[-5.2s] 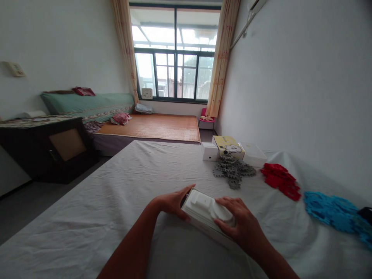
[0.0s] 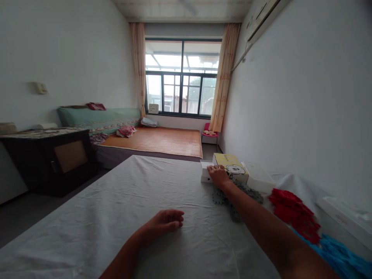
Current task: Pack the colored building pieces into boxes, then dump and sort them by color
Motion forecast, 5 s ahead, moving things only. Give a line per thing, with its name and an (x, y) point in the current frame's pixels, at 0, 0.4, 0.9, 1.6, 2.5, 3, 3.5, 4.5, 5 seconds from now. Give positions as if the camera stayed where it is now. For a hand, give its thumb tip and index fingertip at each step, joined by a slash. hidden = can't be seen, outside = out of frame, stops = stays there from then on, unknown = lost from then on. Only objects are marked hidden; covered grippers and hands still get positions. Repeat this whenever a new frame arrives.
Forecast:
white phone box lid: (207, 167) (211, 191) (187, 202) (149, 219) stops
white phone box base: (206, 177) (206, 177) (206, 177) (206, 177) (212, 269) (223, 276) (215, 234) (222, 240) (225, 243)
bunch of blue building pieces: (325, 250) (325, 250) (325, 250) (325, 250) (325, 250) (327, 255) (327, 254) (323, 237) (219, 243)
left hand: (179, 226)/(184, 216) (180, 213)/(180, 207) (171, 196)/(171, 189) (163, 235)/(170, 213) outside/(223, 247) outside/(241, 271) (211, 254)/(220, 224) (203, 261)/(210, 217) (206, 264)/(210, 218)
right hand: (212, 173)/(208, 168) (224, 204)/(219, 187) unknown

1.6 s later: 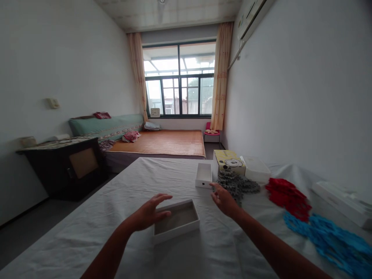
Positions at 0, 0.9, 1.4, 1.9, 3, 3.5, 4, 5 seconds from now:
white phone box base: (204, 176) (216, 249) (225, 254) (218, 221) (225, 226) (227, 229) (225, 226) (221, 224)
bunch of blue building pieces: (303, 228) (303, 228) (315, 230) (317, 230) (308, 213) (218, 223) (218, 223) hidden
bunch of blue building pieces: hidden hidden hidden hidden (296, 224) (296, 224) (300, 225) (219, 222)
left hand: (169, 215)/(175, 200) (209, 268)/(220, 223) outside/(234, 240) (211, 231)/(218, 207) (205, 238)/(210, 203) (207, 239)/(209, 203) (206, 237)/(209, 203) (207, 233)/(209, 203)
right hand: (212, 196)/(208, 186) (333, 223)/(332, 212) (317, 231)/(317, 216) (324, 241)/(320, 222) (308, 220)/(301, 200) (240, 213)/(237, 194) (291, 227)/(301, 211) (258, 220)/(258, 199)

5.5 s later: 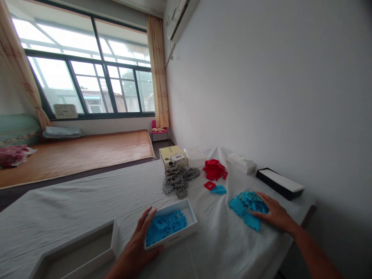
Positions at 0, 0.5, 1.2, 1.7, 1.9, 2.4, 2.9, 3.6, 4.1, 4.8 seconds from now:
white phone box base: (170, 224) (171, 224) (174, 226) (166, 219) (167, 217) (167, 217) (167, 218) (169, 219) (168, 219) (165, 220)
bunch of blue building pieces: (252, 204) (245, 195) (182, 202) (166, 215) (166, 215) (166, 215) (166, 215) hidden hidden hidden
bunch of blue building pieces: hidden hidden (233, 203) (233, 203) (233, 203) (233, 204) (230, 205) (187, 198) (172, 212) (168, 215)
blue square building piece: hidden hidden hidden hidden hidden hidden hidden hidden (152, 276) (158, 248)
left hand: (154, 242)/(155, 212) (156, 246)/(155, 212) (161, 258)/(153, 212) (156, 242)/(147, 206) (155, 238)/(147, 206) (154, 238)/(147, 207) (157, 246)/(148, 209) (158, 248)/(149, 209) (158, 249)/(150, 209) (156, 240)/(152, 214)
right hand: (255, 210)/(255, 193) (251, 200)/(247, 190) (186, 207)/(180, 200) (203, 202)/(199, 191) (234, 184)/(236, 178) (235, 213)/(228, 195) (233, 208)/(229, 197) (189, 200)/(191, 188) (180, 210)/(177, 203) (165, 257)/(155, 256)

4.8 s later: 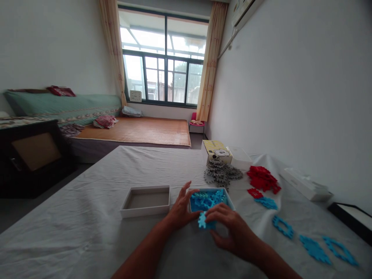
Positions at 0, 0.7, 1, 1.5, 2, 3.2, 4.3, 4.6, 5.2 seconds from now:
blue square building piece: (205, 221) (214, 194) (214, 194) hidden hidden hidden hidden hidden hidden
small bunch of blue building pieces: (267, 203) (261, 200) (262, 206) (204, 197) (200, 201) hidden hidden hidden hidden
stack of blue building pieces: (314, 250) (314, 250) (314, 250) (314, 250) (314, 250) (315, 244) (270, 219) (269, 210) (204, 198)
left hand: (200, 214)/(198, 192) (198, 208)/(197, 189) (198, 211)/(196, 188) (198, 218)/(193, 185) stops
right hand: (213, 232)/(205, 226) (257, 202)/(260, 197) (258, 207)/(259, 204) (200, 203)/(202, 188) (199, 206)/(196, 199) (310, 238)/(317, 225) (266, 223)/(265, 210) (263, 212)/(264, 202) (209, 195)/(207, 185)

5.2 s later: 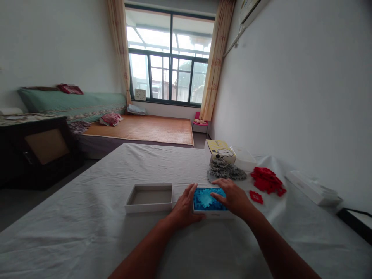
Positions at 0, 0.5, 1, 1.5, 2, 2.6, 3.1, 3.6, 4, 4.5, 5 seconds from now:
white phone box lid: (150, 198) (150, 198) (150, 198) (140, 200) (175, 186) (217, 196) (212, 197) (210, 194) (281, 188) (369, 234) (369, 234)
white phone box base: (212, 202) (216, 202) (215, 203) (217, 206) (216, 214) (216, 214) (216, 214) (213, 210) (280, 198) outside outside
left hand: (202, 219)/(197, 184) (201, 205)/(200, 186) (204, 204)/(205, 188) (168, 207)/(171, 191) (185, 197)/(184, 197) (182, 193)/(185, 184) (183, 204)/(188, 195) (184, 203)/(189, 196) (184, 202)/(188, 197) (190, 210)/(197, 204) (193, 200)/(200, 199)
right hand: (212, 194)/(211, 184) (226, 193)/(221, 185) (226, 199)/(223, 189) (234, 198)/(229, 188) (222, 202)/(221, 187) (223, 206)/(215, 182) (217, 210)/(207, 187) (227, 222)/(219, 183) (291, 214)/(304, 190) (325, 218)/(331, 206) (244, 172)/(243, 165)

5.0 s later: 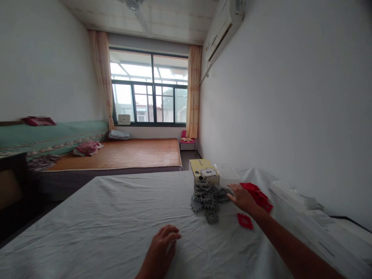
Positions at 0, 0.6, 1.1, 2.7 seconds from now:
clear plastic lid: (228, 171) (224, 170) (227, 170) (153, 207)
left hand: (174, 244)/(183, 240) (172, 245)/(183, 241) (173, 246)/(183, 243) (175, 261)/(187, 262)
right hand: (230, 194)/(228, 186) (231, 181)/(227, 177) (233, 177)/(228, 175) (234, 175)/(232, 178)

